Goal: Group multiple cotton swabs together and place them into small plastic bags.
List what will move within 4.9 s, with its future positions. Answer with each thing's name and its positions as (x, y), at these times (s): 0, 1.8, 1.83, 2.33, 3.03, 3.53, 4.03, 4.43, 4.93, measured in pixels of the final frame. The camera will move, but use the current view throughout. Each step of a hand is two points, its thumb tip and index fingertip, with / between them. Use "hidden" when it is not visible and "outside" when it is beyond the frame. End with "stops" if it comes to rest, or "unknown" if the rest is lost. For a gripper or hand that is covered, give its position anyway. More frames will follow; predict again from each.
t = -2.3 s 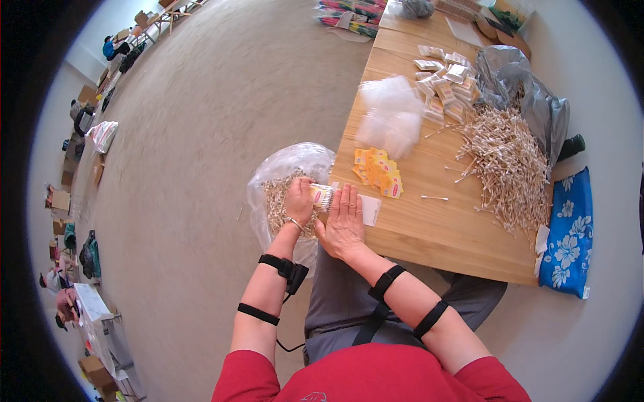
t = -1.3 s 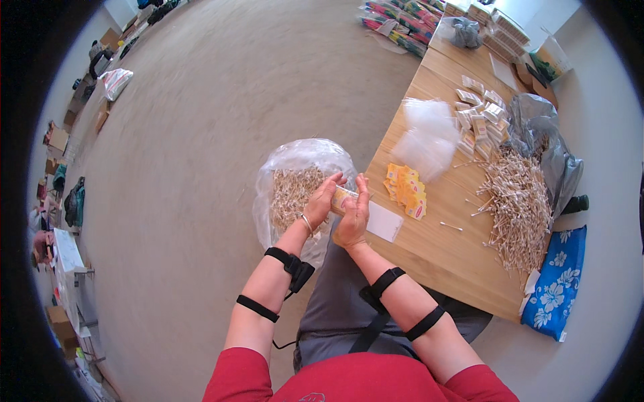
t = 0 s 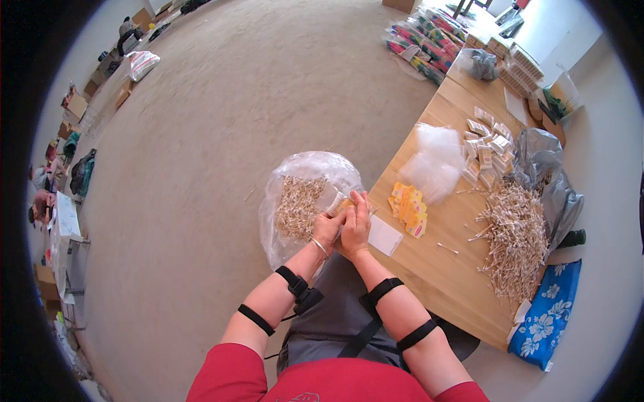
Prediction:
small plastic bag filled with cotton swabs: (340, 205) (337, 209) (338, 210) (343, 208) (332, 192) (338, 202) (416, 258) (431, 286) (430, 285)
left hand: (347, 207)/(347, 207) (339, 216)/(340, 213) (341, 218)/(341, 215) (340, 193)/(343, 197) (331, 187)/(331, 191) (336, 191)/(337, 193) (422, 260)/(423, 255) (431, 301)/(437, 296) (431, 298)/(437, 294)
right hand: (351, 207)/(351, 193) (349, 207)/(353, 193) (349, 208)/(354, 194) (349, 208)/(356, 191) (328, 200)/(348, 180) (359, 189)/(356, 181) (429, 238)/(426, 241) (438, 288)/(436, 272) (438, 297)/(444, 294)

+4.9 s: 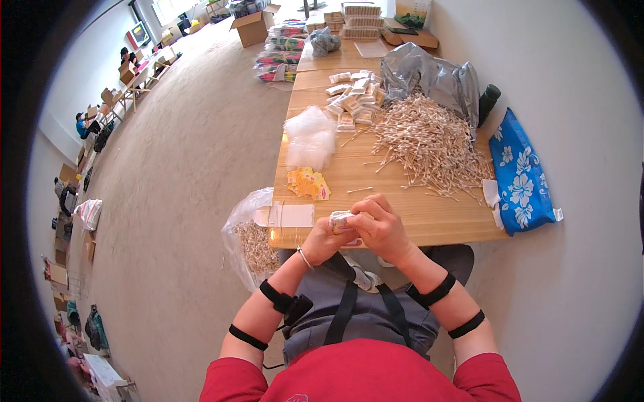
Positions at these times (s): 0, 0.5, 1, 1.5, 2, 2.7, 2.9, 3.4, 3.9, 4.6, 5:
small plastic bag filled with cotton swabs: (341, 222) (347, 223) (350, 219) (359, 230) (356, 231) (360, 231) (358, 230) (360, 231) (358, 229) (357, 223) (355, 222)
left hand: (357, 233)/(361, 227) (358, 235)/(360, 228) (355, 219)/(355, 213) (355, 224)/(354, 228) (355, 230)/(353, 224) (350, 234)/(352, 226) (350, 232)/(350, 223) (352, 232)/(352, 226) (353, 228)/(353, 225) (349, 224)/(352, 218) (349, 222)/(347, 217)
right hand: (354, 226)/(353, 220) (364, 222)/(366, 199) (359, 219)/(360, 218) (362, 224)/(366, 227) (364, 227)/(366, 226) (372, 234)/(366, 224) (368, 231)/(364, 222) (372, 235)/(364, 227) (361, 231)/(359, 223) (364, 224)/(360, 215) (362, 220)/(363, 215)

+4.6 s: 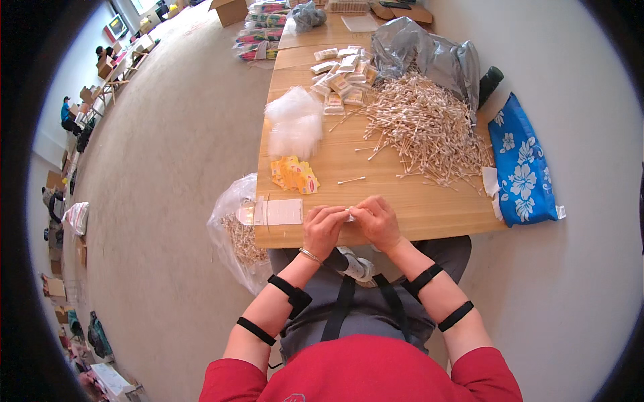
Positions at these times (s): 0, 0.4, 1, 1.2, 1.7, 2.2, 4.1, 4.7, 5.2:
small plastic bag filled with cotton swabs: (350, 216) (348, 215) (347, 214) (352, 215) (349, 216) (353, 218) (357, 74) stops
small empty clear plastic bag: hidden hidden hidden hidden hidden hidden (308, 145) (313, 145) (297, 170)
left hand: (341, 219)/(344, 212) (341, 216)/(339, 211) (340, 215)/(339, 212) (343, 216)/(341, 212) (343, 210)/(342, 213) (341, 223)/(348, 214) (309, 217)/(307, 215) (307, 212)/(305, 211) (302, 208)/(292, 200)
right hand: (358, 218)/(353, 210) (355, 215)/(356, 209) (356, 215)/(360, 213) (358, 215)/(363, 213) (353, 211)/(355, 213) (363, 221)/(358, 214) (315, 153)/(322, 142) (319, 137)/(322, 132) (304, 158)/(304, 159)

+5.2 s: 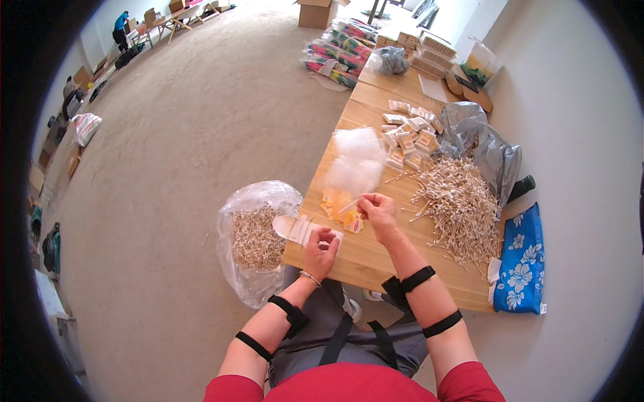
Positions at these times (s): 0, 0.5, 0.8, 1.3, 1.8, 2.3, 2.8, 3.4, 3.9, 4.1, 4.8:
small empty clear plastic bag: (347, 205) (295, 216) (289, 221) (291, 215) (291, 215) (280, 207) (272, 213) (269, 216) (273, 215) (278, 220) (284, 224)
left hand: (338, 240)/(331, 229) (296, 226)/(293, 223) (288, 225)/(286, 223) (294, 229)/(292, 225) (291, 226)/(289, 226) (286, 225)/(277, 223) (283, 227)/(273, 229) (267, 220)/(270, 225) (278, 229)/(281, 233) (283, 231)/(286, 236) (278, 233)/(270, 236)
right hand: (360, 197)/(358, 198) (301, 216)/(306, 220) (297, 221)/(302, 221) (301, 216)/(301, 222) (297, 222)/(302, 226) (299, 223)/(305, 226) (289, 224)/(289, 223) (284, 215)/(283, 213) (294, 215)/(295, 212) (294, 215)/(296, 215) (301, 217)/(300, 210)

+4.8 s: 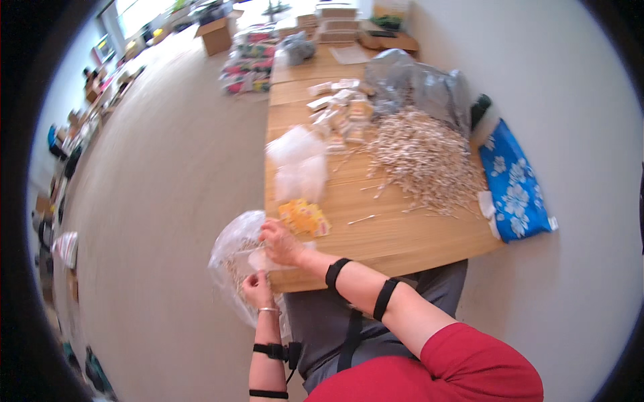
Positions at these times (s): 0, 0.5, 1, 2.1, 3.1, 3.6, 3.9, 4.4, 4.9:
bunch of cotton swabs: hidden (446, 200) (367, 215) (375, 226) (374, 235) (372, 229) (360, 232) (357, 239) (370, 235)
left hand: (260, 268)/(255, 273) (356, 246)/(355, 229) (357, 232)/(358, 226) (363, 233)/(362, 223) (370, 240)/(361, 222) (363, 236)/(363, 222) (348, 231)/(350, 215) (342, 228)/(342, 215) (370, 251)/(358, 225)
right hand: (270, 244)/(266, 238) (435, 205)/(448, 197) (370, 229)/(374, 213) (388, 228)/(385, 220) (388, 227)/(385, 219) (385, 242)/(387, 221) (364, 238)/(372, 213) (353, 252)/(365, 219) (392, 223)/(397, 205)

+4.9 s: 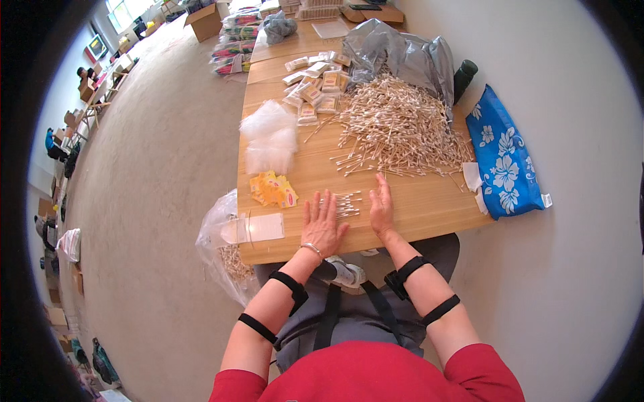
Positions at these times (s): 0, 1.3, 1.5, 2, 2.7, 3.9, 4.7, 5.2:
bunch of cotton swabs: (344, 205) (331, 207) (330, 208) (325, 212) stops
left hand: (345, 222)/(332, 195) (315, 201)/(313, 189) (305, 194)/(306, 184) (297, 195)/(303, 183) (301, 200)/(310, 187) (336, 247)/(326, 223) (338, 249)/(328, 222) (339, 244)/(325, 218)
right hand: (367, 193)/(373, 174) (345, 195)/(348, 179) (347, 193)/(349, 178) (335, 210)/(329, 193) (333, 218)/(341, 190) unknown

